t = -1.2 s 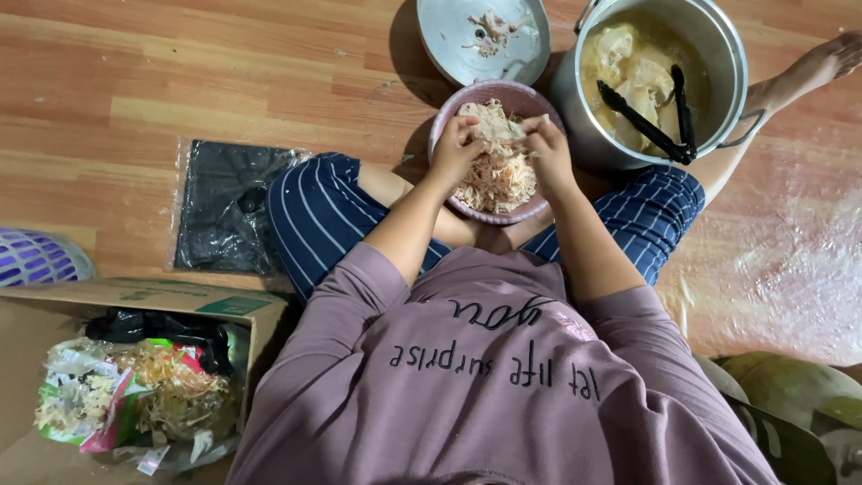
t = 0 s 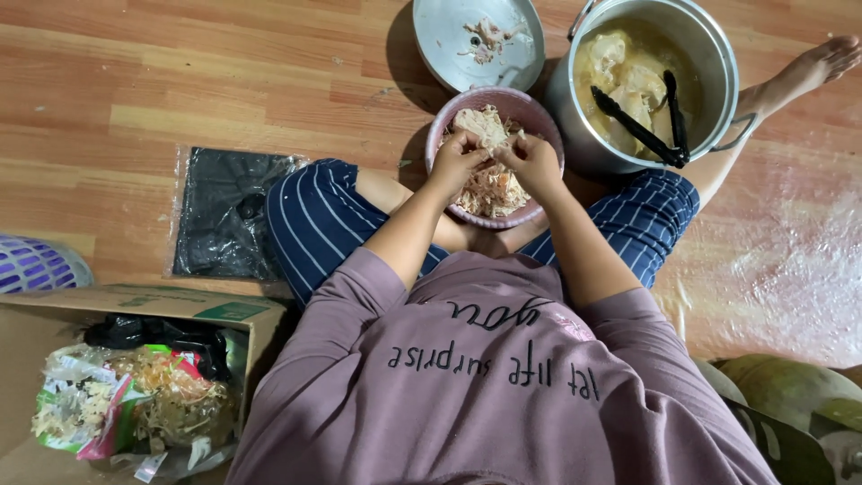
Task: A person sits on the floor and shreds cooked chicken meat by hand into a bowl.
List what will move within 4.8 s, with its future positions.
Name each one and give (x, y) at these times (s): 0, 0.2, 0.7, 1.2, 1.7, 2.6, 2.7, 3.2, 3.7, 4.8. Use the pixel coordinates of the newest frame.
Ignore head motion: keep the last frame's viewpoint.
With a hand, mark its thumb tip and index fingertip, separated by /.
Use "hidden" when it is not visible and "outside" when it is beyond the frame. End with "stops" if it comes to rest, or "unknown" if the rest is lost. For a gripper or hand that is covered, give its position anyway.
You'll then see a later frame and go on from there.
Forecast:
large chunk of cooked chicken: (485, 128) (485, 128) (485, 128) (485, 128) (485, 128) (485, 128) (485, 128) (485, 128) (469, 115) (485, 146)
small strip of cooked chicken: (492, 154) (487, 151) (493, 156) (491, 148) (493, 143) (497, 147) (492, 145) (500, 136) hidden hidden
left hand: (484, 151)/(480, 143) (485, 153)/(481, 145) (480, 152)/(476, 146) (484, 147)/(483, 145) (485, 141)/(480, 144) (489, 152)/(486, 143) (486, 150)/(486, 142) (460, 138)/(467, 132) (455, 139)/(451, 131) (481, 155)/(481, 133)
right hand: (502, 155)/(504, 152) (519, 139)/(512, 140) (507, 156)/(505, 154) (517, 139)/(517, 139) (521, 137)/(517, 130) (503, 146)/(505, 144) (517, 138)/(516, 141) (507, 145)/(503, 139) (471, 144)/(487, 120) (496, 154)/(496, 136)

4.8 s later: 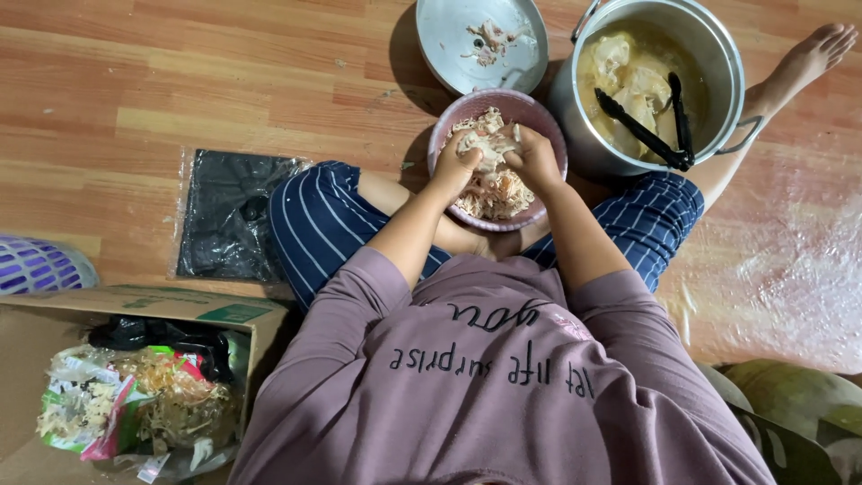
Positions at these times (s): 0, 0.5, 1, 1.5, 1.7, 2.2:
large chunk of cooked chicken: (488, 148) (462, 148) (477, 142) (483, 143) (481, 151) (469, 148)
left hand: (485, 157)/(486, 135) (458, 148)/(455, 130) (465, 132)/(472, 128) (498, 150)/(489, 150) (503, 161)/(478, 144) (483, 154)/(474, 150)
right hand: (501, 157)/(500, 138) (523, 133)/(528, 111) (471, 167)/(491, 130) (489, 160)/(504, 155) (491, 165)/(500, 157) (516, 151)/(534, 138)

